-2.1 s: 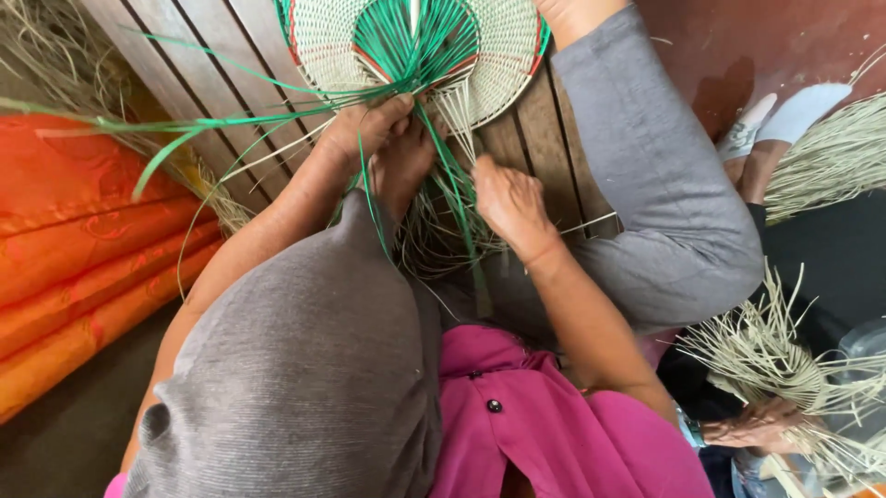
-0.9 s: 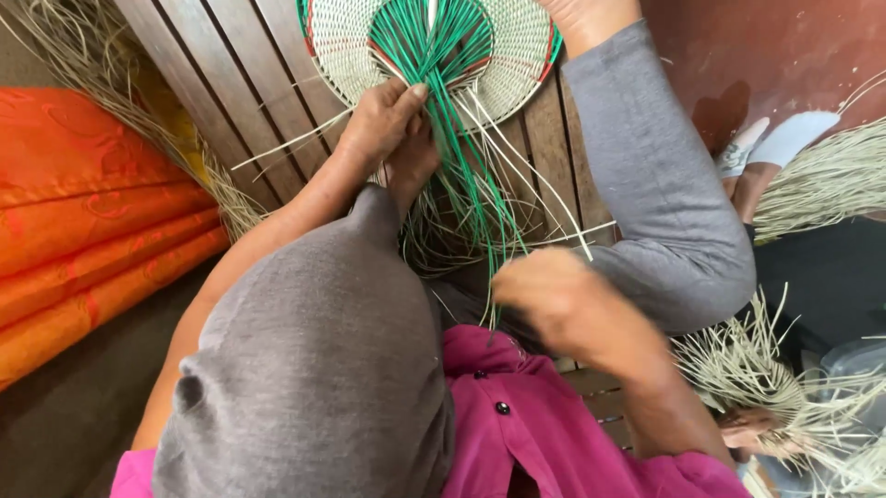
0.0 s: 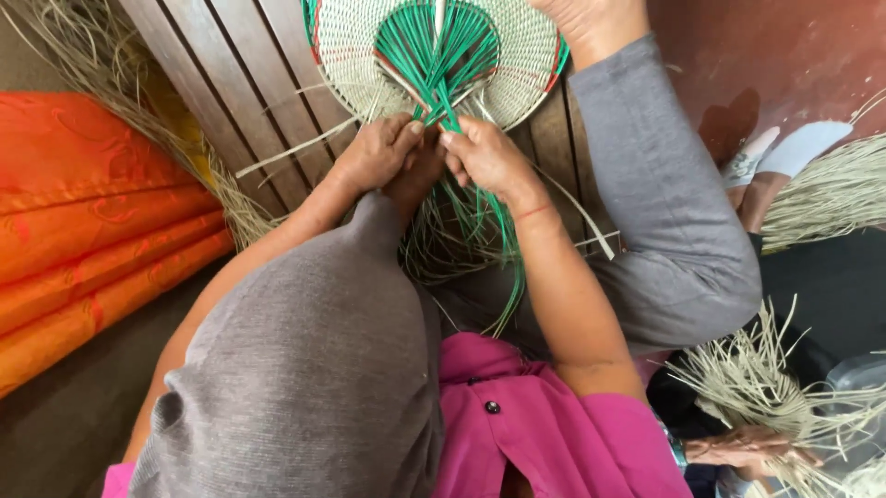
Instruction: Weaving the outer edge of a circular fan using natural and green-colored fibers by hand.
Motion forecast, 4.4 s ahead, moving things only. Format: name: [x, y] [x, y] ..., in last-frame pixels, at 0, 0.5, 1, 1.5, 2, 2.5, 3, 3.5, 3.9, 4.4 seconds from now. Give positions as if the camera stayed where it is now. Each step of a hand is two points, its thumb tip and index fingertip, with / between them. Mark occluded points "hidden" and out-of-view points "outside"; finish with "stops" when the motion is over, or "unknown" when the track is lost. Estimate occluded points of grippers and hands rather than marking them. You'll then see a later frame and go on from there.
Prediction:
round woven fan with green and natural fibers: [438, 39] [444, 49] [441, 55] [439, 56] [438, 60] [437, 61] [435, 59] [434, 57] stops
left hand: [419, 128]/[414, 145] [384, 148]/[384, 169] [349, 202]/[334, 206] [414, 107]/[398, 117] [424, 119]/[417, 121] [421, 122]/[420, 127] [430, 125]/[427, 136] [394, 101]/[390, 99] [433, 121]/[422, 127] [425, 117]/[433, 120]
right hand: [442, 135]/[448, 145] [444, 126]/[447, 135] [449, 117]/[452, 123] [447, 117]/[444, 122] [469, 81]/[437, 115] [458, 87]/[449, 97] [456, 105]/[446, 126] [447, 125]/[438, 130] [443, 126]/[433, 127] [448, 118]/[437, 117]

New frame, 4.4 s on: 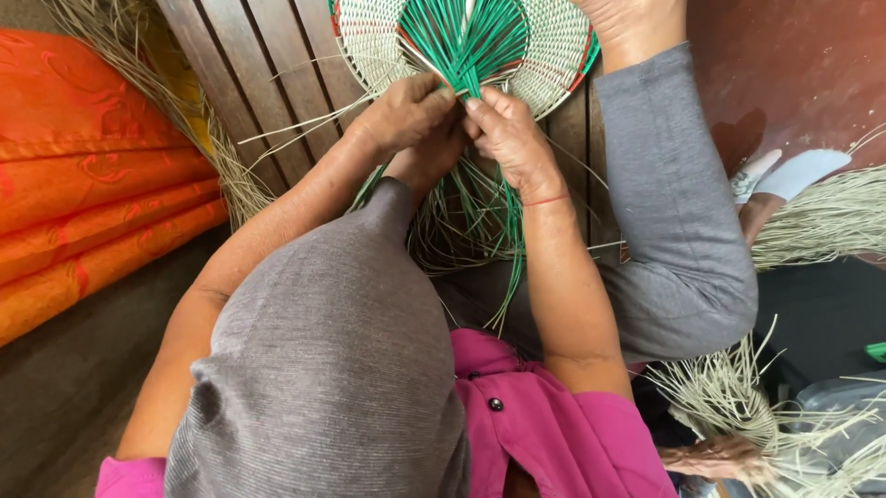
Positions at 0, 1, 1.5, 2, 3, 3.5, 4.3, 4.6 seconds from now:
left hand: [446, 103]/[452, 107] [445, 118]/[449, 110] [444, 115]/[442, 127] [440, 111]/[449, 104] [427, 70]/[379, 89] [412, 112]/[405, 110] [436, 121]/[436, 93] [430, 90]/[417, 116]
right hand: [471, 107]/[459, 105] [467, 91]/[460, 107] [462, 113]/[459, 122] [457, 101]/[458, 106] [456, 90]/[456, 112] [456, 91]/[445, 98] [450, 113]/[454, 117] [445, 114]/[448, 115]

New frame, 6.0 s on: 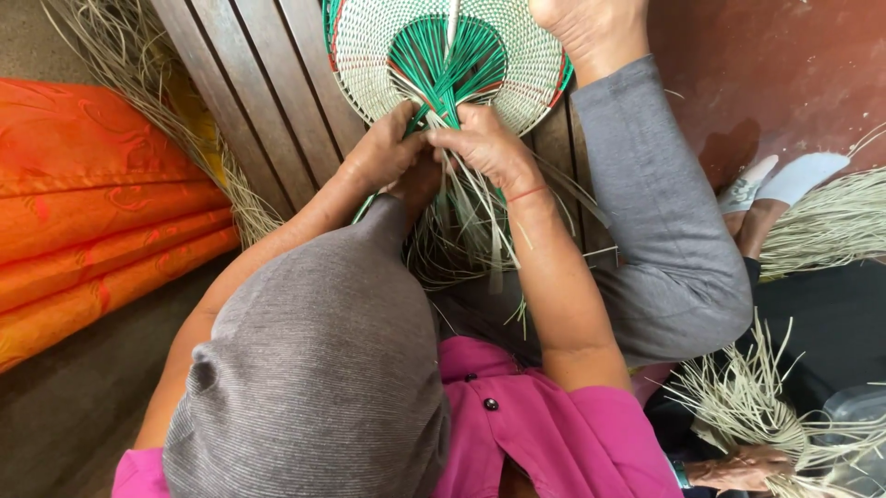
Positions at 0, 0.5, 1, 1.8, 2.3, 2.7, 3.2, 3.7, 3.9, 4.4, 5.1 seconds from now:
left hand: [430, 139]/[432, 121] [428, 117]/[421, 123] [440, 112]/[428, 125] [436, 125]/[441, 126] [436, 126]/[440, 129] [437, 125]/[437, 131] [433, 122]/[440, 127] [438, 112]/[442, 123] [437, 110]/[440, 120] [438, 106]/[442, 112] [443, 111]/[432, 122]
right hand: [422, 128]/[435, 133] [444, 137]/[445, 148] [496, 263]/[498, 257] [462, 134]/[458, 128] [455, 135]/[459, 128] [453, 143]/[456, 142] [419, 97]/[425, 113] [447, 112]/[460, 95] [454, 132]/[453, 117] [470, 116]/[501, 117] [457, 113]/[462, 129]

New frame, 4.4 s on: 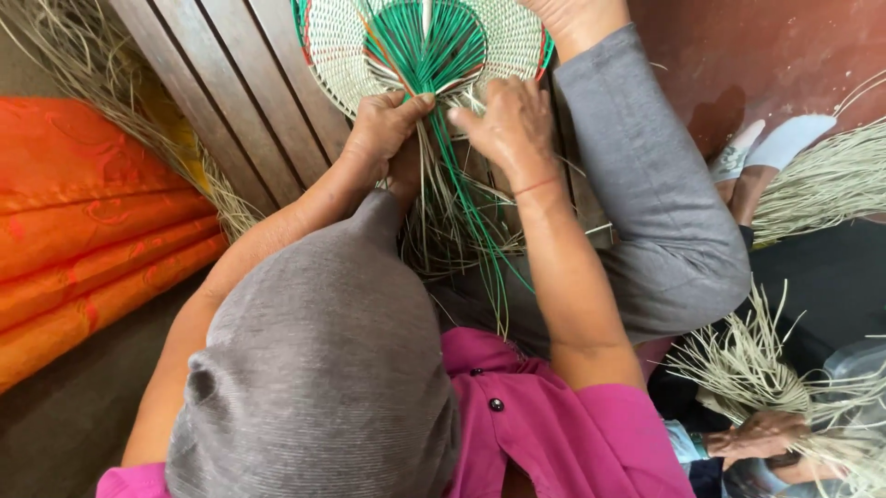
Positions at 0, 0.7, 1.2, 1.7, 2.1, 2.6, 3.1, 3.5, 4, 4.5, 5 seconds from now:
round woven fan with green and natural fibers: [425, 39] [428, 31] [436, 29] [441, 28] [438, 28] [438, 24] [442, 32] [441, 38] [432, 45] stops
left hand: [426, 99]/[431, 105] [431, 104]/[421, 116] [432, 104]/[421, 121] [429, 119]/[419, 123] [431, 114]/[418, 120] [431, 111]/[421, 117] [433, 116]/[424, 129] [428, 123]/[423, 134] [433, 108]/[416, 132] [429, 113]/[423, 130] [427, 111]/[425, 127]
right hand: [459, 108]/[491, 106] [446, 105]/[452, 121] [428, 122]/[432, 141] [362, 184]/[366, 205] [434, 121]/[438, 112] [434, 119]/[443, 122] [505, 128]/[488, 98] [452, 185]/[442, 168] [424, 145]/[448, 115] [448, 150]/[454, 135] [445, 119]/[435, 138]

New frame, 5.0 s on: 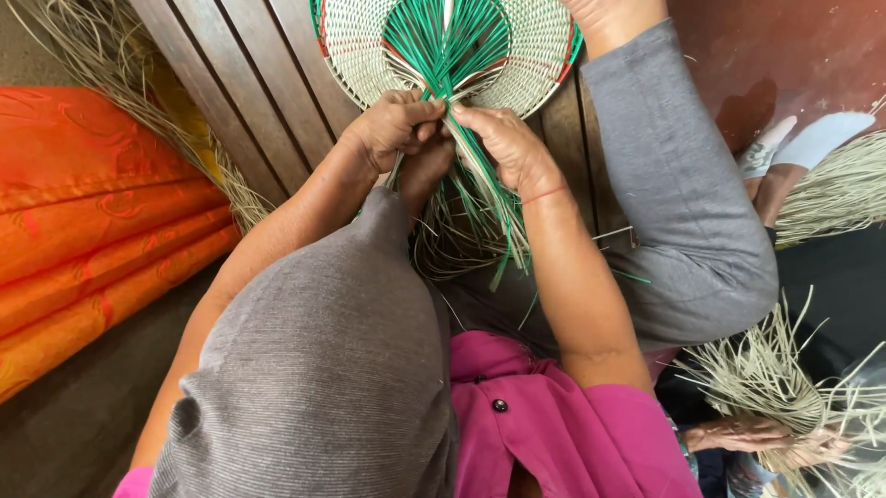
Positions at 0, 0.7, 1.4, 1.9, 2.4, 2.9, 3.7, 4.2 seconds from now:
left hand: [440, 101]/[437, 118] [442, 105]/[437, 118] [434, 125]/[438, 124] [431, 133]/[429, 134] [417, 115]/[412, 130] [408, 109]/[406, 105] [411, 135]/[410, 145] [416, 130]/[412, 143]
right hand: [458, 110]/[448, 129] [460, 120]/[464, 132] [456, 133]/[444, 131] [453, 115]/[448, 118] stops

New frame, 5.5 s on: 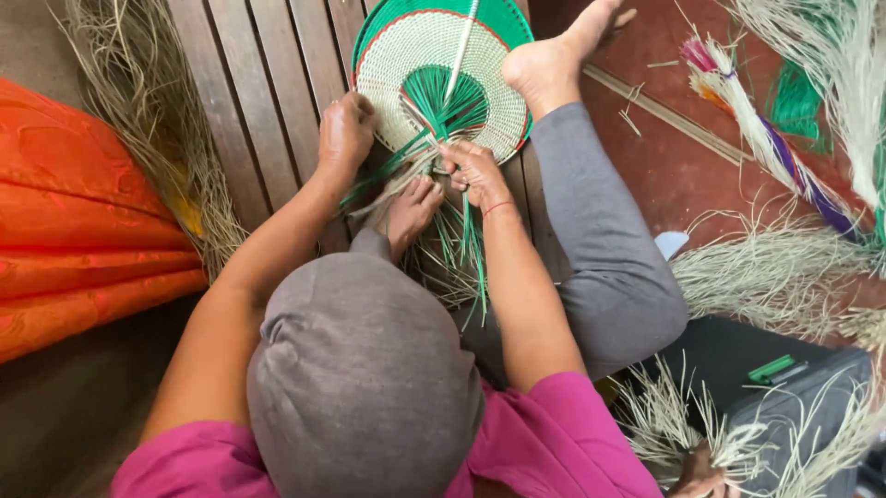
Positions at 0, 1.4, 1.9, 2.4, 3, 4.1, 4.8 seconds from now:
left hand: [370, 122]/[367, 116] [422, 145]/[414, 157] [424, 148]/[410, 151] [410, 160]/[396, 163] [342, 150]/[327, 150] [396, 159]/[401, 165] [402, 184]/[387, 193]
right hand: [439, 145]/[445, 152] [440, 144]/[432, 145] [435, 136]/[441, 148] [428, 134]/[440, 145] [430, 150]/[431, 150] [427, 149]/[427, 149] [424, 157]/[424, 142]

